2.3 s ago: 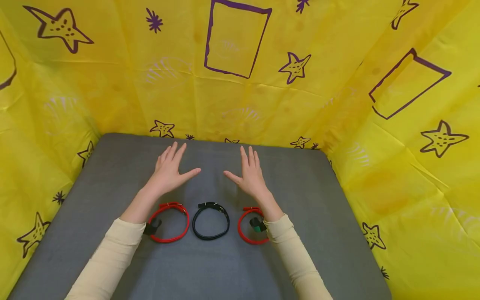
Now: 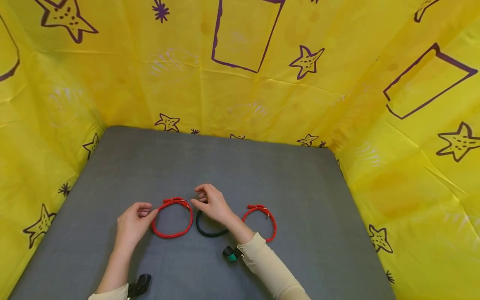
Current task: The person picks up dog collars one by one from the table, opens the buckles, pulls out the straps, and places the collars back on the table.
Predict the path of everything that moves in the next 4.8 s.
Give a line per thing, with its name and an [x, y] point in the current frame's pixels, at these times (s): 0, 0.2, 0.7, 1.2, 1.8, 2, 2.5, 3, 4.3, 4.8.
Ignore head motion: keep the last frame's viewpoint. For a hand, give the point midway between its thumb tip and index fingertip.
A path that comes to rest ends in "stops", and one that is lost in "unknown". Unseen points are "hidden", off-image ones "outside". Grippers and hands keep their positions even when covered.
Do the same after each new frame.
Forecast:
red dog collar: [173, 218] [173, 218] [172, 218] [173, 218] [184, 207] [191, 200] [210, 186] [216, 184] stops
left hand: [149, 210] [150, 212] [150, 216] [151, 217] [163, 202] [171, 195] [189, 180] [197, 179] [199, 182] [201, 184]
right hand: [189, 198] [186, 200] [182, 203] [180, 205] [193, 194] [200, 187] [220, 177] [225, 176] [227, 181] [227, 181]

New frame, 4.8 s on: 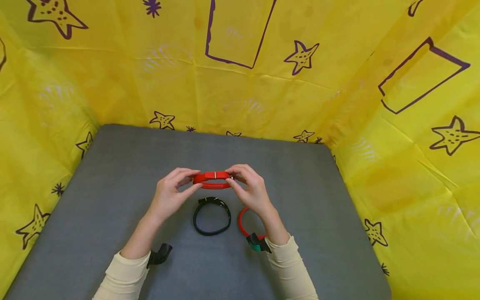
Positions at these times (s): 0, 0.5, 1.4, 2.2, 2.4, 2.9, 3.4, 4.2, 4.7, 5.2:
left hand: [196, 182] [207, 181] stops
right hand: [223, 178] [221, 181] [218, 183] [213, 183] stops

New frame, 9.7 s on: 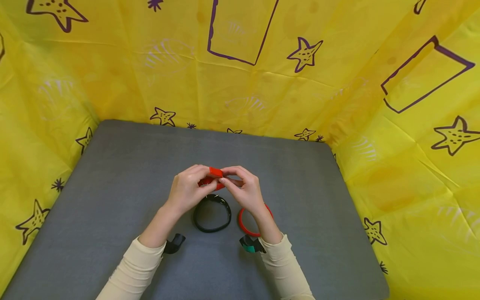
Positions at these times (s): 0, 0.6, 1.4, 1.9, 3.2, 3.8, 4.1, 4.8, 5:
red dog collar: [212, 179] [212, 183] [212, 184] [212, 186] [211, 190] [212, 191] stops
left hand: [212, 180] [209, 179] [205, 178] [200, 175] [203, 178] [205, 179] stops

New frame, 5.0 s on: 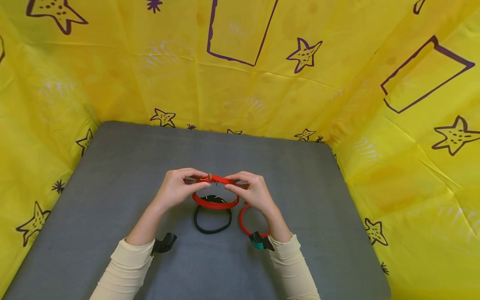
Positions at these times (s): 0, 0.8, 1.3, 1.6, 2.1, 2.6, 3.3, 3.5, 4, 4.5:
red dog collar: [215, 193] [218, 197] [220, 189] [221, 183] [220, 168] [220, 162] [221, 158] [220, 158] [220, 162] [221, 163]
left hand: [206, 182] [189, 167] [177, 159] [172, 156] [166, 155] [168, 153] [171, 150] stops
right hand: [223, 185] [241, 168] [259, 160] stops

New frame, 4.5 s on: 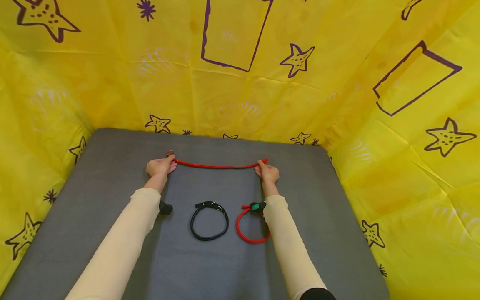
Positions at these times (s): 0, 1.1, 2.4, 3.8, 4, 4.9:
black dog collar: [209, 221] [209, 221] [209, 221] [209, 220] [209, 221] [210, 209]
left hand: [168, 158] [167, 157] [189, 187] [193, 215] [193, 215] [193, 203]
right hand: [257, 163] [257, 163] [237, 180] [215, 210] [215, 209] [218, 199]

